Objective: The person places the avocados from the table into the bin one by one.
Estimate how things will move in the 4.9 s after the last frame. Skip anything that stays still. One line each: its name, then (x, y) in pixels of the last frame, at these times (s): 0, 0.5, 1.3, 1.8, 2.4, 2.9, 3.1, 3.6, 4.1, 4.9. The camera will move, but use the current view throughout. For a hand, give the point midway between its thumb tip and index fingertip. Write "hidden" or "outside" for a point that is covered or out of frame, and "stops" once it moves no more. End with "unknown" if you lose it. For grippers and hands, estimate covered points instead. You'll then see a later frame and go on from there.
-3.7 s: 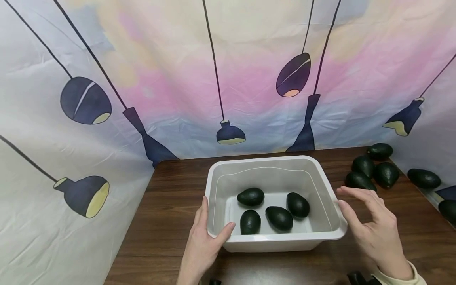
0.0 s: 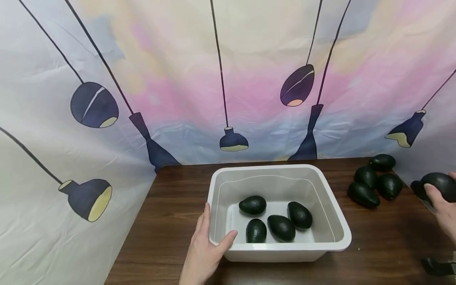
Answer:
dark green avocado: (439, 187) (422, 177) (367, 181) (339, 192) (316, 204) (294, 232) stops
right hand: (444, 180) (424, 167) (365, 177) (337, 193) (310, 206) (312, 206) (319, 199) (368, 167) (370, 185) (358, 191)

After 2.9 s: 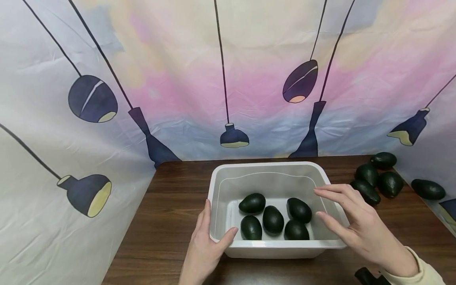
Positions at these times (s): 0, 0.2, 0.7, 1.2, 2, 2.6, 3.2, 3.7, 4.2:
dark green avocado: (366, 191) (366, 191) (366, 191) (366, 191) (363, 191) (369, 191) (376, 170) (370, 167) (346, 179)
right hand: (314, 205) (322, 198) (370, 166) (371, 183) (358, 189) (364, 186) (376, 165) (369, 163) (343, 177)

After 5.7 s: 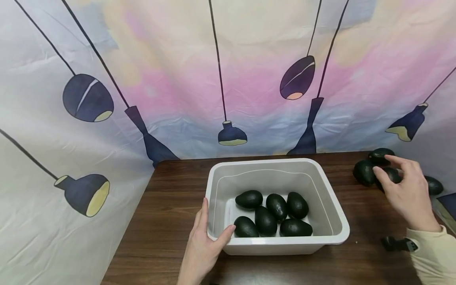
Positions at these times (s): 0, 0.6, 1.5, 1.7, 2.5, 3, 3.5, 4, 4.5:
dark green avocado: (365, 172) (365, 172) (361, 177) (359, 179) (362, 184) (370, 164) (365, 151) (339, 166) (315, 181)
right hand: (379, 163) (372, 169) (358, 174) (357, 176) (359, 179) (369, 160) (363, 148) (336, 167) (310, 182)

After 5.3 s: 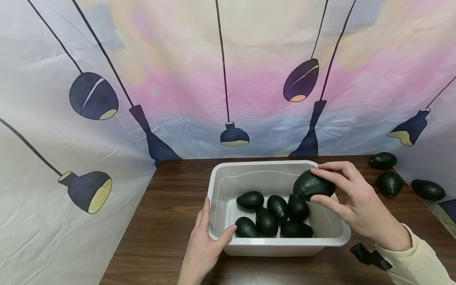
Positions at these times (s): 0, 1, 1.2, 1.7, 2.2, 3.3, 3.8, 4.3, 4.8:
dark green avocado: (314, 185) (305, 216) stops
dark green avocado: (389, 184) hidden hidden (387, 181) (387, 182) (388, 151) (379, 147) (367, 153) (349, 161)
right hand: (310, 186) (368, 152) (382, 161) (386, 178) (386, 178) (391, 150) (381, 149) (373, 151) (355, 158)

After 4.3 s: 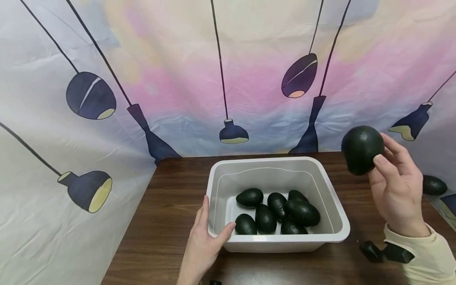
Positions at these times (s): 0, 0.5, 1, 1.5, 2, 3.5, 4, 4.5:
dark green avocado: (362, 150) (343, 158) (266, 189) stops
dark green avocado: (433, 185) (433, 185) (433, 185) (433, 185) (433, 185) hidden hidden (417, 147)
right hand: (372, 148) (353, 154) (340, 160) (400, 148) (423, 181) unknown

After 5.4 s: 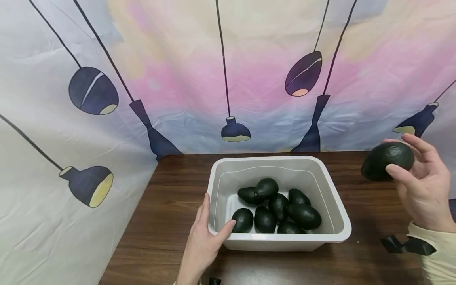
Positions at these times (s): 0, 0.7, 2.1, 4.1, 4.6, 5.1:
dark green avocado: (388, 161) (343, 165) (233, 213) stops
right hand: (390, 153) (342, 161) (391, 153) unknown

